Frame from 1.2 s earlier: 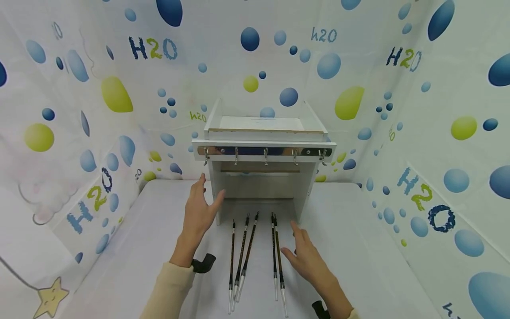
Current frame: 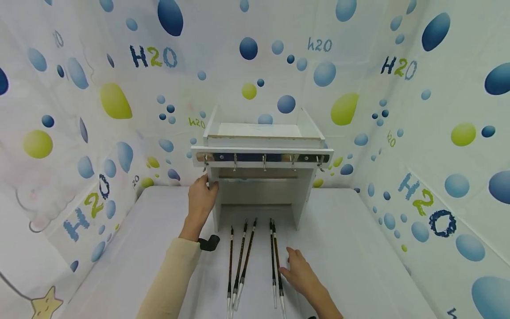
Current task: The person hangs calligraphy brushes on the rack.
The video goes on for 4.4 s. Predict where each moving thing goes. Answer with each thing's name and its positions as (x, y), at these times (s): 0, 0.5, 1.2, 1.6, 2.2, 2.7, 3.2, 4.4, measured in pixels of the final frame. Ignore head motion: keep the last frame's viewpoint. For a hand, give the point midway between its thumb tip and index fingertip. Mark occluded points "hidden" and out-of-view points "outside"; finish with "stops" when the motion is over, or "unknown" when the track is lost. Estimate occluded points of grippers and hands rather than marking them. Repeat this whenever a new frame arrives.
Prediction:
brown calligraphy brush: (278, 268) (278, 268) (278, 268) (278, 268) (277, 267) (276, 266) (279, 264) (287, 250)
right hand: (277, 259) (278, 264) (278, 268) (274, 267) (271, 270) (270, 270) (273, 266) (281, 256)

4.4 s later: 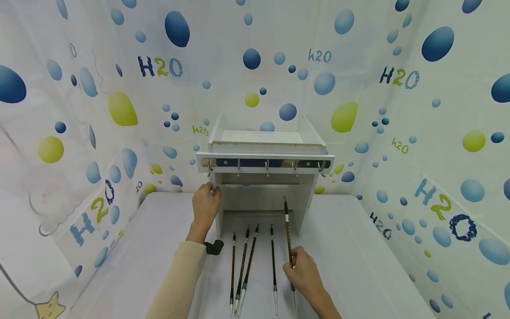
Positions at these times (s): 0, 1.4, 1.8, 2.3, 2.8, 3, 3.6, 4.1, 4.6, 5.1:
brown calligraphy brush: (290, 254) (315, 229) (315, 228) (316, 227) (316, 227) (317, 227) (317, 228) (318, 228) (317, 227) (316, 225)
right hand: (283, 260) (306, 240) (307, 236) (308, 236) (309, 236) (310, 236) (309, 239) (310, 240) (309, 238) (307, 236)

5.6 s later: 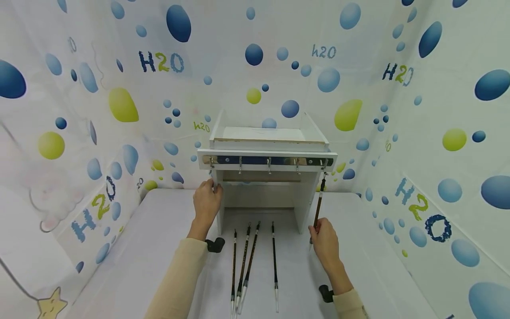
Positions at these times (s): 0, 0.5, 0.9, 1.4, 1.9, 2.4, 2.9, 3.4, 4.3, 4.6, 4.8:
right hand: (307, 227) (307, 225) (307, 224) (304, 227) (289, 239) (277, 252) (272, 262) (270, 269) (271, 267) (271, 265) (271, 262)

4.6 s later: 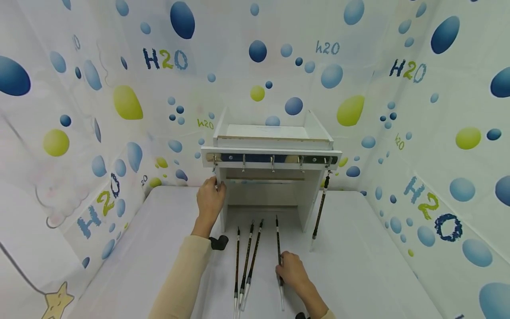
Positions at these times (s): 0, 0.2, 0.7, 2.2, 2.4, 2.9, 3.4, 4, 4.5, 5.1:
dark calligraphy brush: (280, 261) (280, 258) (281, 243) (298, 220) stops
right hand: (274, 263) (274, 260) (275, 254) (289, 235) stops

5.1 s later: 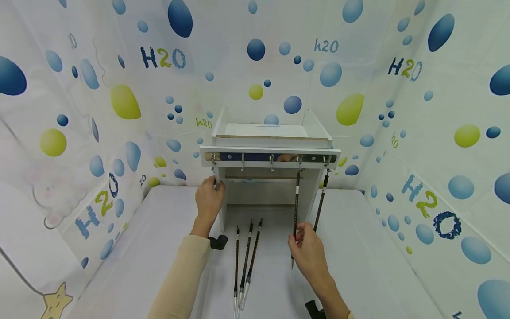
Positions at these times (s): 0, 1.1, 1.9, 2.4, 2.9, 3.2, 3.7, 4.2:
right hand: (287, 233) (289, 232) (291, 232) (293, 231) (297, 233) (299, 233) (298, 232) (295, 232)

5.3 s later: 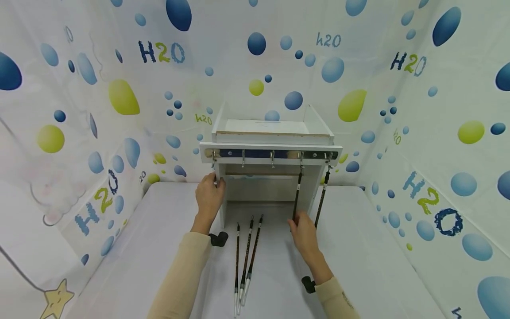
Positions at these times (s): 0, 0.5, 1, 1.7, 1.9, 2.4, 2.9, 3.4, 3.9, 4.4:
right hand: (285, 220) (283, 219) (284, 217) (278, 226) (273, 233) (259, 241) (251, 245) (247, 252) (248, 252) (254, 241)

